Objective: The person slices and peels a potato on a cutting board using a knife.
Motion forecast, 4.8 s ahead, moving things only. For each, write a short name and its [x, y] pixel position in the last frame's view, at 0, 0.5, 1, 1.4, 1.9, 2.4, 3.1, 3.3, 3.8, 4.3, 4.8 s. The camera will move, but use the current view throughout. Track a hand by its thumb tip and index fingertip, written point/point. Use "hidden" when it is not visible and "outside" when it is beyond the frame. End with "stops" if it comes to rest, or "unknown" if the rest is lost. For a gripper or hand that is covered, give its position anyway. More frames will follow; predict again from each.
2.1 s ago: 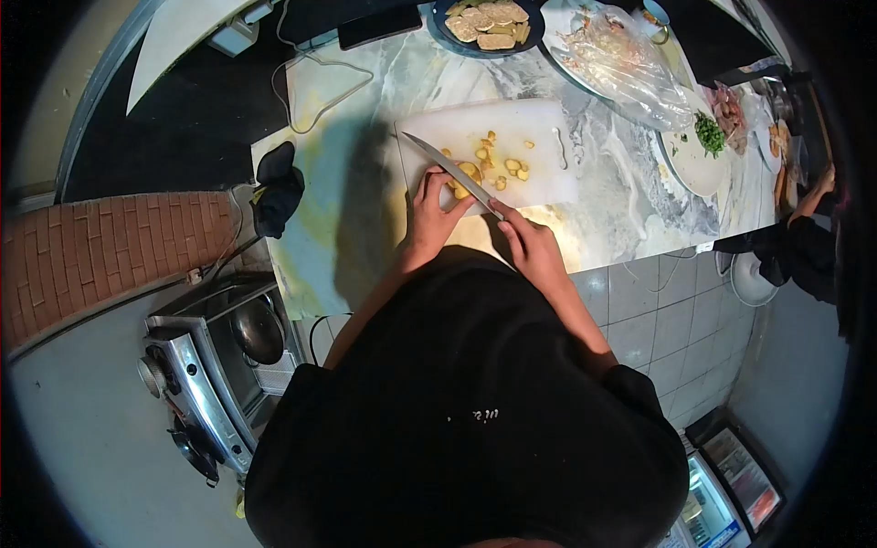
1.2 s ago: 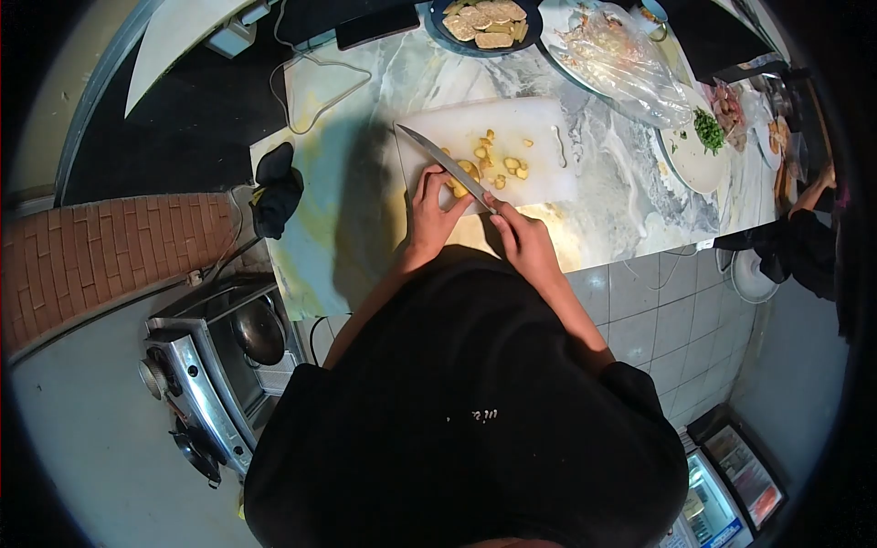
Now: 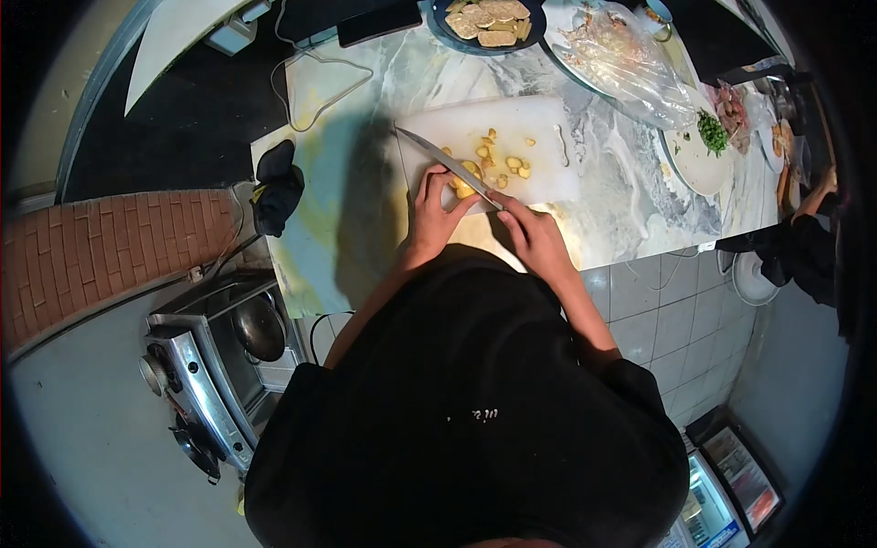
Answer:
long kitchen knife: [463, 174] [467, 180] [467, 180] [467, 181] [463, 177] [461, 166] [485, 145] [490, 143] [488, 142] [468, 174] [468, 182]
right hand: [501, 216]/[492, 195] [503, 220]/[494, 199] [504, 220]/[495, 199] [503, 219]/[494, 198] [499, 216]/[490, 198] [494, 206]/[486, 186] [513, 191]/[507, 164] [514, 189]/[508, 161] [513, 190]/[510, 161] [502, 221]/[493, 197] [502, 227]/[489, 200]

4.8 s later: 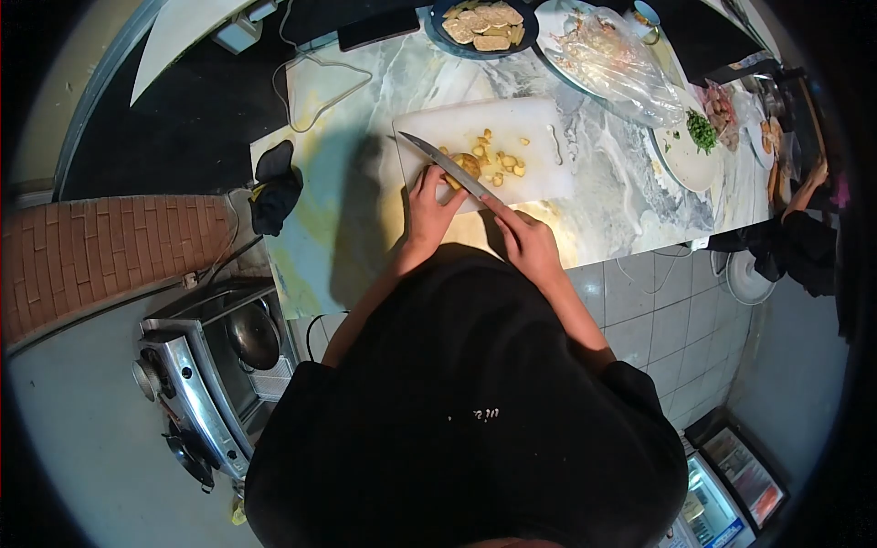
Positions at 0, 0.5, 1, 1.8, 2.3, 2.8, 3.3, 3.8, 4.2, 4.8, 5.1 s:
long kitchen knife: [465, 178] [466, 183] [466, 183] [464, 179] [459, 172] [452, 163] [445, 153] [455, 161] [447, 150] [482, 130] [488, 136]
right hand: [499, 222]/[485, 195] [501, 226]/[488, 198] [500, 224]/[488, 198] [495, 224]/[485, 196] [490, 218]/[479, 187] [485, 204]/[472, 174] [477, 187]/[465, 167] [490, 195]/[476, 173] [484, 183]/[467, 161] [502, 165]/[495, 142] [515, 181]/[512, 153]

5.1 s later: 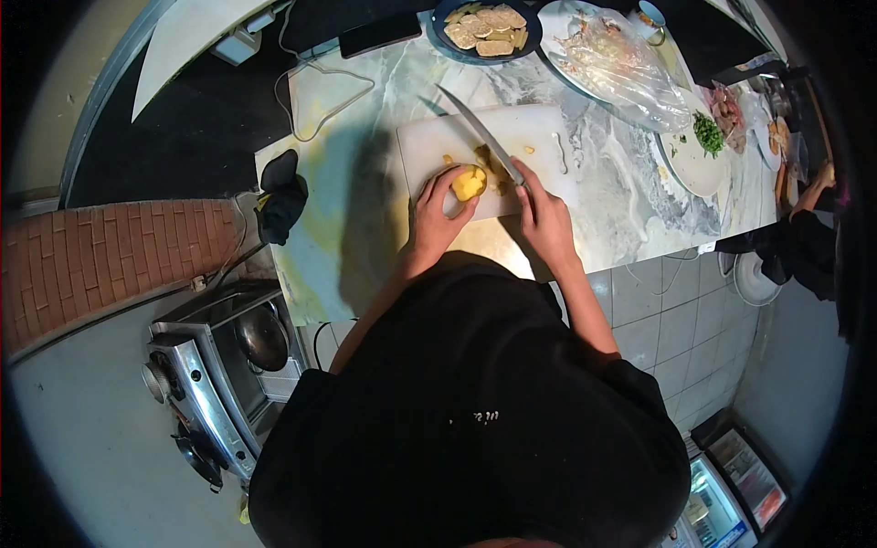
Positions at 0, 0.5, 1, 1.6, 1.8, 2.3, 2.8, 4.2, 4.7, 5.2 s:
long kitchen knife: [492, 145] [470, 183] [470, 184] [472, 186] [473, 186] [472, 185] [471, 181] [496, 141] [469, 185] [467, 188]
right hand: [519, 191]/[516, 163] [509, 221]/[492, 194] [510, 224]/[493, 197] [511, 225]/[494, 198] [511, 225]/[494, 199] [510, 223]/[494, 197] [507, 220]/[491, 194] [519, 179]/[516, 155] [505, 222]/[491, 195] [503, 226]/[486, 198]

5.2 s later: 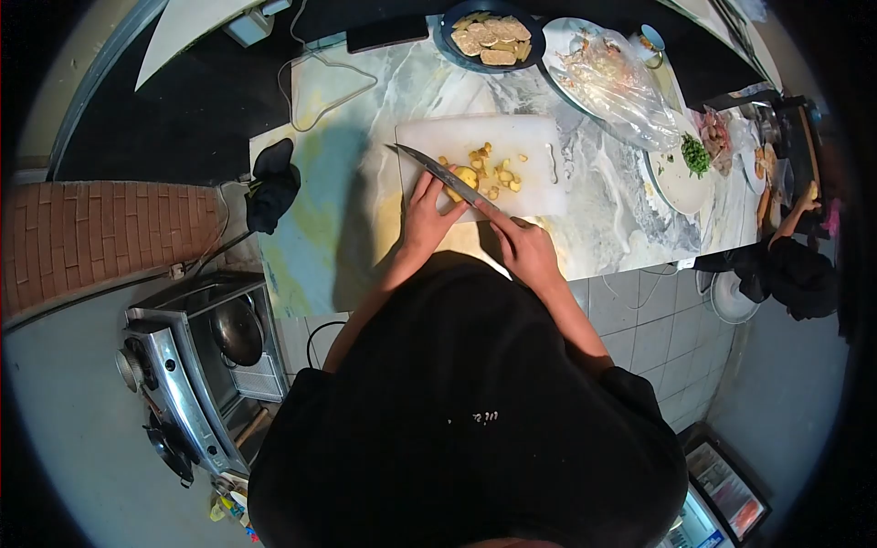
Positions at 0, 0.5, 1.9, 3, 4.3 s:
long kitchen knife: [462, 189] [462, 189] [463, 183] [498, 145] [525, 173]
partly peeled potato: [461, 183] [461, 183] [460, 184] [466, 185] [493, 173]
right hand: [494, 229]/[480, 200] [495, 229]/[481, 199] [497, 223]/[484, 196] [510, 187]/[515, 161] [545, 206]/[552, 181]

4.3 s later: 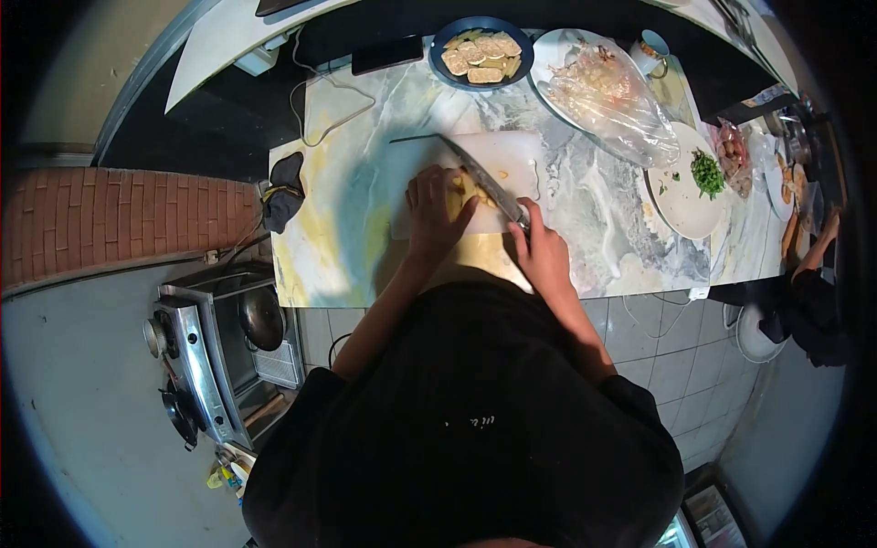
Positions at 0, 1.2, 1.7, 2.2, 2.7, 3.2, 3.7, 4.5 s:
long kitchen knife: [493, 190] [496, 189] [489, 195] [465, 211] [461, 213] [475, 200] [459, 198] [441, 212]
partly peeled potato: [456, 190] [446, 199] [444, 200] [426, 207] [443, 210] [458, 200] [448, 208] [447, 205]
left hand: [479, 201]/[457, 169] [457, 210]/[451, 193] [455, 216]/[443, 188] [426, 213]/[413, 192] [458, 225]/[432, 202] [475, 211]/[451, 186] [462, 219]/[436, 195] [454, 221]/[442, 193]
right hand: [512, 223]/[522, 198] [517, 224]/[524, 205] [502, 234]/[510, 212] [488, 250]/[486, 236] [483, 248]/[480, 237] [493, 241]/[493, 226] [482, 236]/[480, 222] [478, 247]/[468, 226]

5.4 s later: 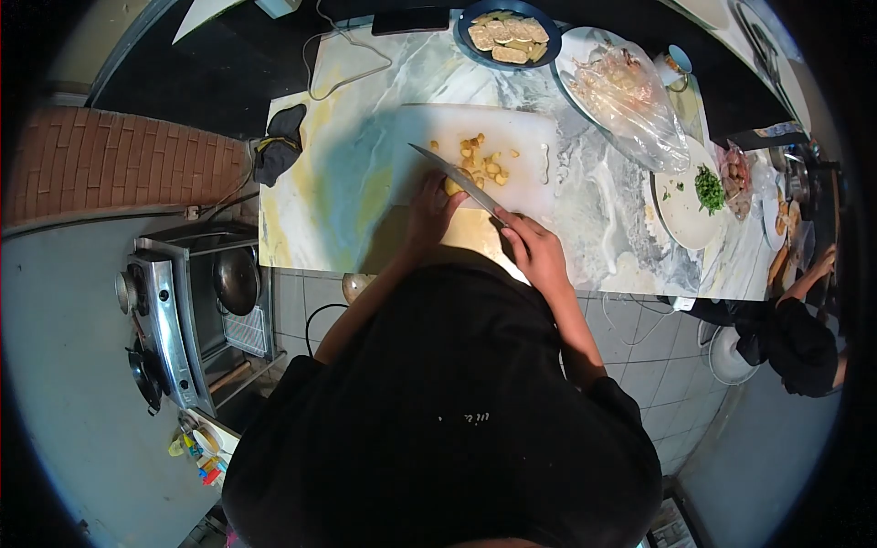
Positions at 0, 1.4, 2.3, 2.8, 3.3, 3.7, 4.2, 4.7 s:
long kitchen knife: [474, 192] [465, 188] [483, 189] [478, 186] [476, 184] [472, 181] [482, 168] [470, 181]
right hand: [507, 232]/[500, 211] [500, 225]/[492, 208] [511, 227]/[506, 212] [512, 227]/[506, 211] [511, 224]/[504, 205] [507, 221]/[500, 203] [514, 212]/[509, 195] [503, 222]/[499, 202]

